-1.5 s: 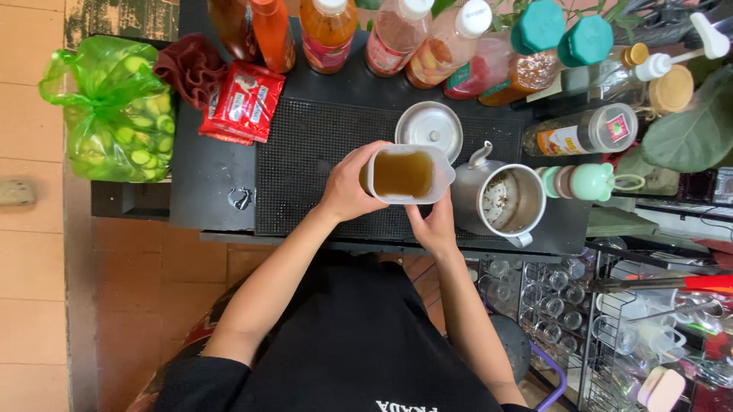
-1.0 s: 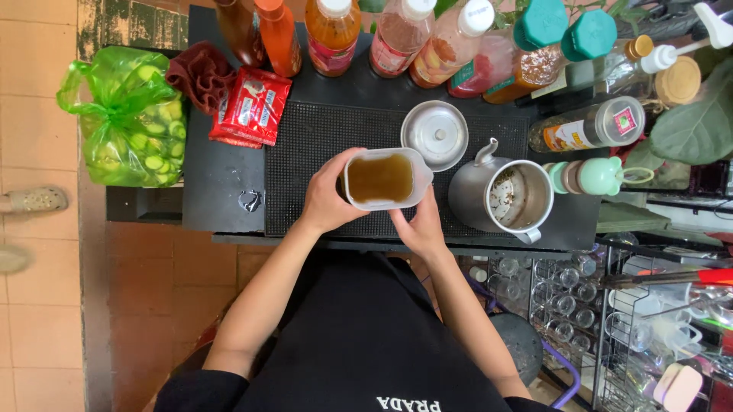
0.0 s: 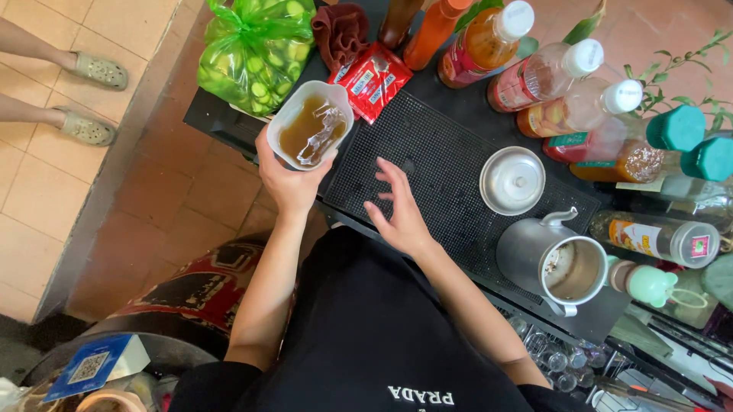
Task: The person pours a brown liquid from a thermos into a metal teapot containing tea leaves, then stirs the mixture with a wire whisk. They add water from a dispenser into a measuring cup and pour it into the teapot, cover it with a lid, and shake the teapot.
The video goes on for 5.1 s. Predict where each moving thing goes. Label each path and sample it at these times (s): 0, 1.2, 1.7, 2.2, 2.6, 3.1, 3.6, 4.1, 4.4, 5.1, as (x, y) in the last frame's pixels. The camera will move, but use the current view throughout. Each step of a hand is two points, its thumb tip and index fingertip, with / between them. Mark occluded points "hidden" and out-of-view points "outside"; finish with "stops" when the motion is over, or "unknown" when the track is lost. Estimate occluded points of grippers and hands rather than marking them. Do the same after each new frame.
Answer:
metal teapot: (553, 261) (553, 261) (558, 260) (566, 264) (571, 264) (578, 270) (561, 251) (443, 213) (406, 229) (370, 335)
left hand: (334, 152)/(281, 121) (515, 266)/(521, 257) (570, 221)/(577, 211) (579, 223)/(583, 214) (583, 225)/(590, 213) (585, 225)/(592, 216) (532, 214)/(542, 195) (384, 220)/(383, 191) (349, 253)/(338, 225) outside
right hand: (366, 207)/(380, 161) (607, 342)/(610, 340) (576, 317)/(574, 311) (578, 318)/(579, 313) (576, 314)/(584, 314) (586, 319)/(592, 319) (587, 300)/(600, 297) (497, 234)/(503, 225) (461, 249)/(468, 233) outside

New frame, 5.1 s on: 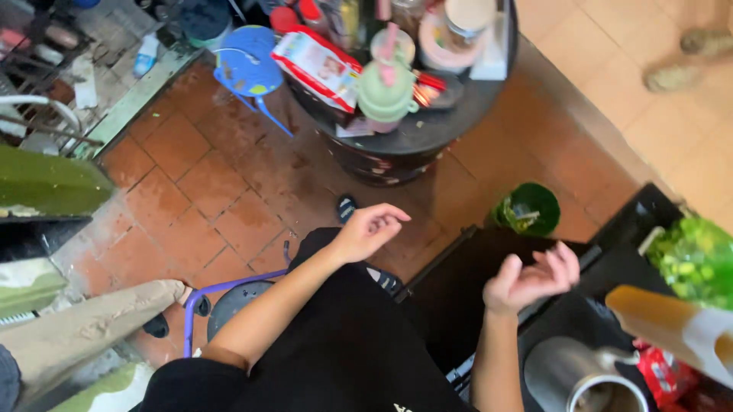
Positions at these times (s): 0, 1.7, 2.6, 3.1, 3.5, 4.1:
tan thermos: hidden hidden hidden (434, 279) (470, 339) outside
tan thermos cup cap: hidden hidden hidden (435, 273) (504, 350) outside
left hand: (398, 229)/(405, 221) outside (296, 91)/(316, 82) (419, 282)/(490, 277) (457, 335)/(497, 363) outside

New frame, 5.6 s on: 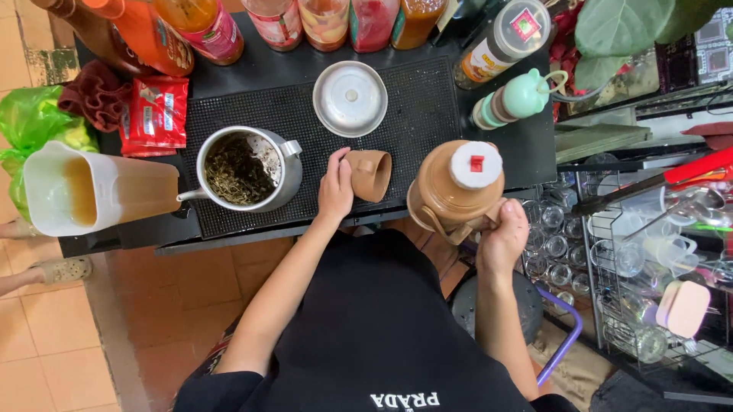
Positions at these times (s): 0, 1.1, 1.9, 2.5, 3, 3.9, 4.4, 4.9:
tan thermos: (455, 190) (442, 179) (446, 176) (448, 177) (451, 174) (446, 173) (441, 172) (439, 176)
tan thermos cup cap: (369, 175) (368, 128) stops
white thermos stopper with red label: (475, 165) (443, 154) (444, 154) (447, 154) (449, 150) (428, 133) (393, 151) (357, 174)
left hand: (345, 161)/(347, 148) (447, 181)/(444, 142) (459, 183)/(460, 113) (463, 187)/(475, 129) (475, 167)/(466, 121) (449, 144)/(439, 102) (385, 153)/(393, 120) (373, 187)/(360, 154)
right hand: (511, 201)/(500, 221) (485, 187)/(477, 206) (483, 187)/(476, 207) (481, 183)/(475, 202) (479, 182)/(475, 201) (485, 184)/(479, 203) stops

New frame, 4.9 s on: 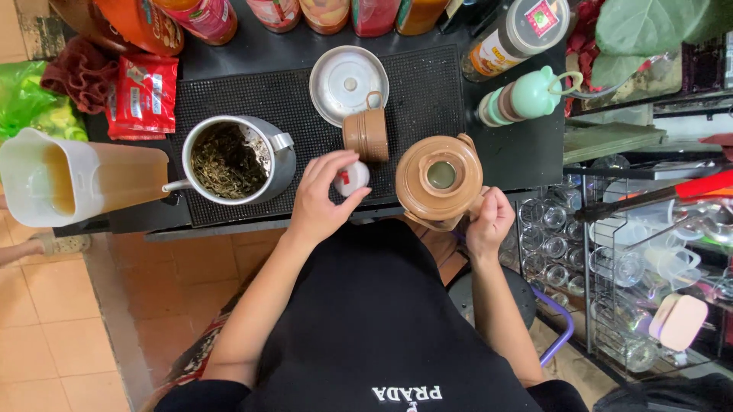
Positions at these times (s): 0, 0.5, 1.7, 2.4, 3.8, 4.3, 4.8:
tan thermos: (439, 181) (441, 196) (293, 196) (239, 161) (244, 151) (225, 149) (228, 143)
white thermos stopper with red label: (352, 176) (330, 178) (303, 180) stops
left hand: (367, 192)/(355, 157) (330, 196)/(335, 175) (254, 255)/(266, 236) (227, 258)/(236, 235) (224, 255)/(232, 237) (225, 250)/(237, 233) (230, 252)/(241, 234)
right hand: (490, 193)/(480, 212) (509, 200)/(507, 181) (301, 243)/(347, 213) (223, 179)/(252, 152) (194, 175)/(226, 135) (169, 182)/(197, 137) (170, 183)/(195, 139)

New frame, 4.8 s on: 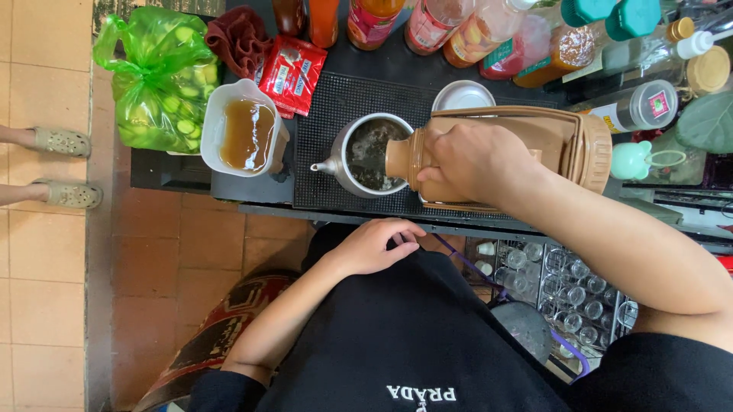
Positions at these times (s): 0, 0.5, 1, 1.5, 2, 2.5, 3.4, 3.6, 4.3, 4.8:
tan thermos: (504, 158) (507, 155) (517, 149) (526, 129) (528, 130) (530, 139) (593, 199) (605, 203) (607, 203) (642, 203)
white thermos stopper with red label: (427, 199) (427, 199) (427, 199) (427, 199) (427, 199) (427, 199) (427, 199) (432, 197) (591, 202) (619, 211)
left hand: (415, 248)/(421, 234) (416, 251)/(424, 237) (417, 252)/(423, 239) (417, 254)/(424, 240) (418, 255)/(424, 241) (419, 257)/(425, 242) (436, 231)/(450, 217) (434, 208)/(447, 186) (611, 226)/(626, 176) (626, 241)/(649, 193)
right hand: (418, 176)/(447, 145) (414, 173)/(439, 145) (417, 174)/(440, 145) (430, 152)/(429, 149) (423, 152)/(424, 150) (429, 154)/(430, 151) (576, 222)/(573, 237) (608, 233)/(596, 247) (573, 224)/(561, 238) (578, 223)/(558, 234)

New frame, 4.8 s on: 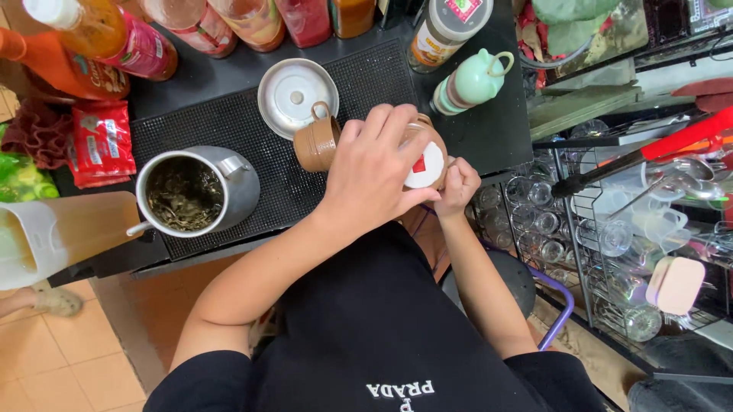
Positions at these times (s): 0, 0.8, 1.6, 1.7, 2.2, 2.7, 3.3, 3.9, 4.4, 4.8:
tan thermos: (421, 154) (417, 155) (405, 176) (413, 167) (443, 179) (451, 163) (439, 151) stops
white thermos stopper with red label: (423, 164) (401, 168) (387, 210) (399, 192) (448, 171) (474, 158) (465, 144) (477, 147) stops
left hand: (435, 201)/(427, 137) (425, 182)/(395, 138) (411, 246)/(387, 175) (422, 228)/(402, 161) (435, 199)/(477, 165) (481, 187)/(488, 143) (462, 162)/(483, 128) (557, 236)/(617, 194) (611, 299)/(679, 265) (575, 285)/(631, 260)
right hand: (454, 165)/(449, 181) (449, 180)/(445, 194) (459, 201)/(447, 215) (460, 189)/(449, 205) (490, 164)/(477, 179) (495, 161)/(480, 173) (481, 148)/(472, 152) (729, 207)/outside unknown

